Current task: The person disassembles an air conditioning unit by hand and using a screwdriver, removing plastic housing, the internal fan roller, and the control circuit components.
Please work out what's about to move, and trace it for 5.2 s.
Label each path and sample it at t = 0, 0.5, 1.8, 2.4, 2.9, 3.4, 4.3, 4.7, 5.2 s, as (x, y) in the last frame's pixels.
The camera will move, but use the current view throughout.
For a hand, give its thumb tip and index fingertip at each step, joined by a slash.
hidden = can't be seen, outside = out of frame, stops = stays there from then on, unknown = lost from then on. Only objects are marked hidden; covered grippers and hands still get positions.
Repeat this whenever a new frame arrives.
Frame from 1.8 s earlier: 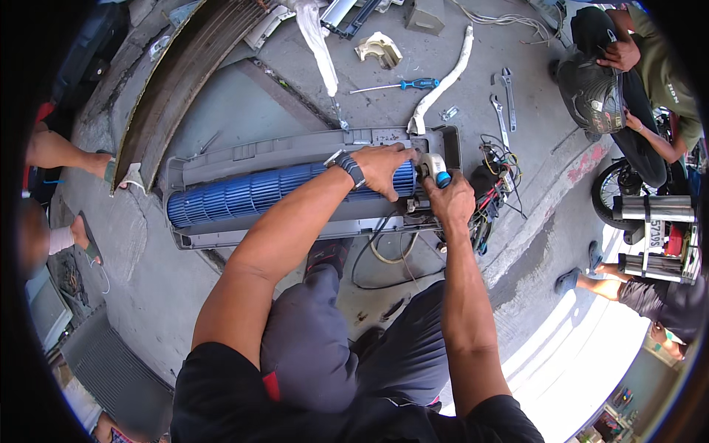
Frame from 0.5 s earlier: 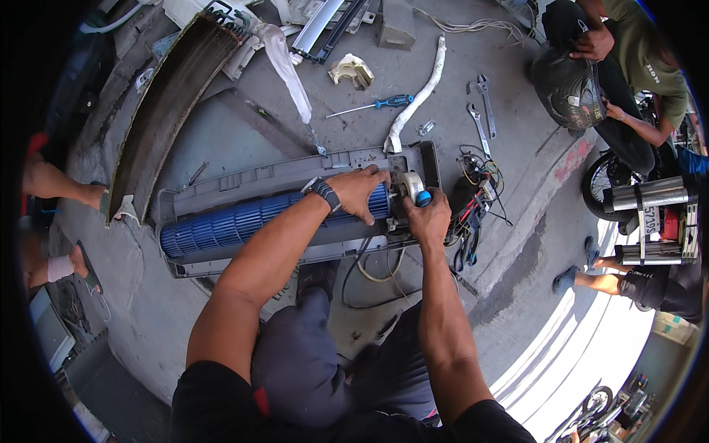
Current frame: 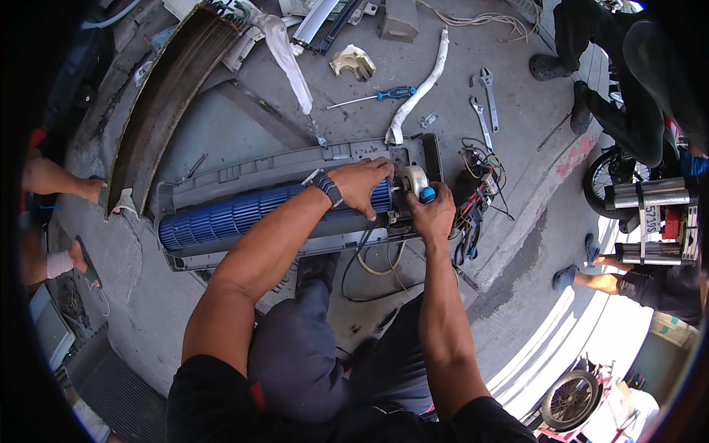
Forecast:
blue cylindrical fan roller: (274, 207) (272, 206) (273, 203) (272, 203) (266, 200) (261, 186) (265, 187) (265, 187) (279, 191)
round white fan motor: (415, 181) (413, 180) (413, 181) (417, 179) (467, 177) (398, 183) (403, 180) (399, 175) (422, 192)
blue-handled screwdriver: (427, 195) (425, 193) (423, 196) (426, 199) (472, 200) (409, 196) (393, 195) (393, 189) (433, 214)
left hand: (371, 214)/(388, 176) (371, 213)/(390, 181) (371, 212)/(391, 182) (373, 211)/(394, 179) (365, 203)/(386, 170) (358, 180)/(378, 141) (218, 329)/(202, 315) (195, 270)/(173, 242) (236, 234)/(235, 186)
right hand: (412, 194)/(433, 186) (410, 193)/(431, 186) (408, 194)/(430, 188) (411, 196)/(435, 180) (458, 189)/(482, 178) (398, 198)/(414, 177) (382, 206)/(395, 183) (380, 203)/(394, 180) (412, 217)/(431, 188)

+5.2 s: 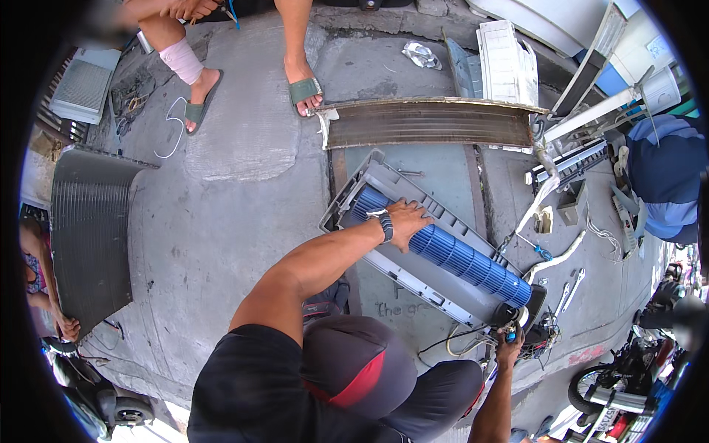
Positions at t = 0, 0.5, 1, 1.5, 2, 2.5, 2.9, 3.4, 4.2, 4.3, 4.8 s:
blue cylindrical fan roller: (445, 249) (517, 214) (565, 181) (548, 187) (547, 217) stops
round white fan motor: (512, 318) (512, 318) (512, 313) (512, 313) (512, 313) (512, 313) (509, 311) (534, 318) (487, 345) (492, 355) (492, 355)
blue-handled screwdriver: (511, 336) (507, 331) (481, 309) (469, 340) (410, 379) (376, 399) (376, 421) (392, 427) (405, 418) (402, 416) (399, 411)
left hand: (400, 250)/(431, 221) (453, 233)/(464, 196) (569, 193)/(553, 194) (544, 208)/(520, 187) (424, 293)/(441, 264) (434, 315)/(446, 294) (497, 319)/(516, 290) (521, 324)/(523, 294) (478, 335)/(457, 324) (473, 340)/(462, 311) (515, 341)/(516, 318)
right hand: (498, 329)/(520, 320) (494, 323)/(512, 326) (473, 298)/(487, 297) (466, 336)/(473, 331) (407, 374)/(416, 370) (374, 389)/(379, 388) (379, 413)/(377, 410) (396, 421)/(394, 416) (409, 414)/(405, 411) (406, 413)/(400, 411) (409, 403)/(399, 401)

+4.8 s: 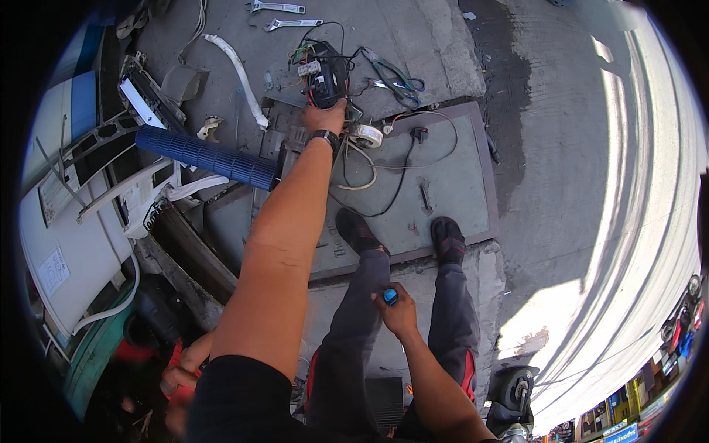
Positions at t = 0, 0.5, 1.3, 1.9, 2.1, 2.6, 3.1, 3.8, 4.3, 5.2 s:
round white fan motor: (367, 135) (350, 153) (286, 212) (242, 313) (230, 370) outside outside outside hidden hidden
blue-handled screwdriver: (390, 296) (389, 293) (392, 299) (403, 326) (403, 331) (288, 388) (274, 407) hidden hidden outside
black control box with wiring: (323, 75) (269, 107) (212, 213) (145, 322) (113, 384) hidden outside outside hidden hidden
left hand: (348, 102)/(320, 106) (289, 137)/(281, 130) (220, 263)/(230, 228) (174, 383)/(177, 340) (157, 426)/(156, 387) unknown
right hand: (374, 295)/(386, 288) (375, 293)/(386, 286) (375, 293)/(385, 286) (394, 292)/(392, 288) (398, 286)/(388, 285) (226, 351)/(239, 334) (215, 386)/(208, 359) unknown

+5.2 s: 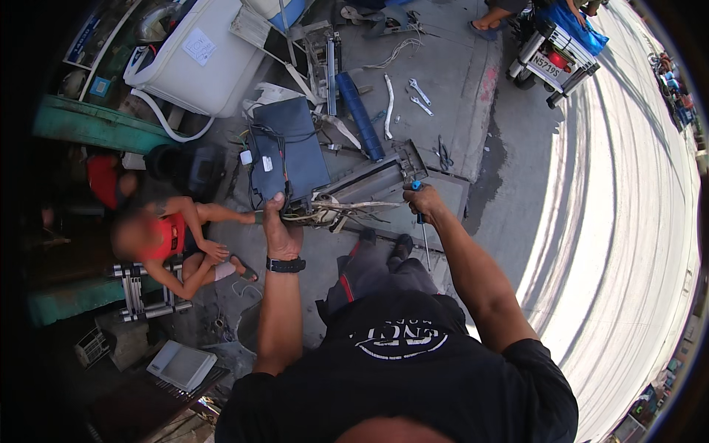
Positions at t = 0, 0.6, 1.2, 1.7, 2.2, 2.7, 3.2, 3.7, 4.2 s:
round white fan motor: hidden hidden hidden (267, 250) (186, 241) (114, 203) (96, 191) (82, 181) hidden
blue-handled screwdriver: (421, 214) (426, 214) (454, 206) (387, 215) (289, 217) (207, 204) (164, 189) (158, 140) hidden
black control box with wiring: (287, 151) (275, 180) (239, 137) (173, 168) (126, 186) (88, 171) (62, 171) (54, 170) (63, 151)
left hand: (277, 196)/(281, 186) (266, 218)/(272, 204) (233, 189)/(248, 165) (177, 230)/(193, 194) (132, 229)/(147, 199) (90, 201)/(99, 180) (66, 188)/(71, 167) (50, 179)/(52, 162) (66, 155)/(68, 146)
right hand: (403, 193)/(403, 188) (408, 228)/(426, 216) (433, 215)/(449, 195) (371, 230)/(374, 201) (280, 240)/(274, 199) (197, 215)/(201, 203) (156, 208)/(162, 183) (149, 140)/(155, 139) (154, 164)/(155, 159)

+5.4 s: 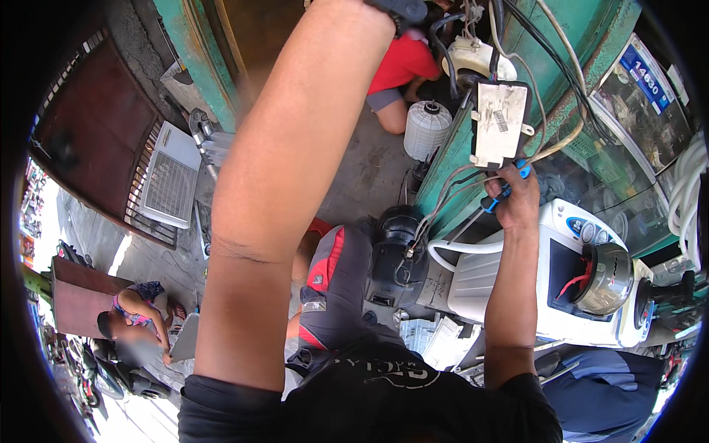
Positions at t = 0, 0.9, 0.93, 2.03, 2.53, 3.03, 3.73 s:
round white fan motor: (479, 64) (368, 88) (364, 87) hidden hidden hidden (432, 41)
blue-handled screwdriver: (494, 199) (422, 88) (419, 90) (456, 51) (466, 62) (465, 26) (497, 54)
black control box with wiring: hidden (349, 40) (351, 41) (445, 47) (464, 68) (480, 37) (478, 35)
left hand: outside (316, 53)/(338, 58) (316, 55)/(337, 60) (408, 38)/(424, 48) (430, 49)/(444, 67) (452, 28)/(465, 46) (453, 29)/(456, 41)
right hand: (499, 164)/(500, 153) (410, 74)/(416, 77) (408, 75)/(413, 78) (455, 48)/(455, 46) (465, 60)/(466, 62) (457, 18)/(469, 28) (483, 51)/(500, 57)

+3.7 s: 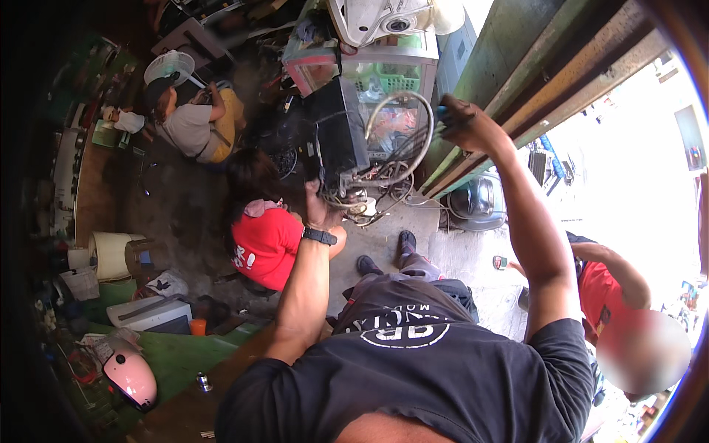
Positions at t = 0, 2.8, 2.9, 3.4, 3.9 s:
blue-handled screwdriver: (443, 114) hidden hidden hidden (512, 257)
black control box with wiring: (337, 133) (381, 169) stops
left hand: (309, 177)/(342, 169) (379, 201)/(375, 193) (374, 212)/(370, 204) (348, 201)/(348, 193) (348, 225)/(349, 221)

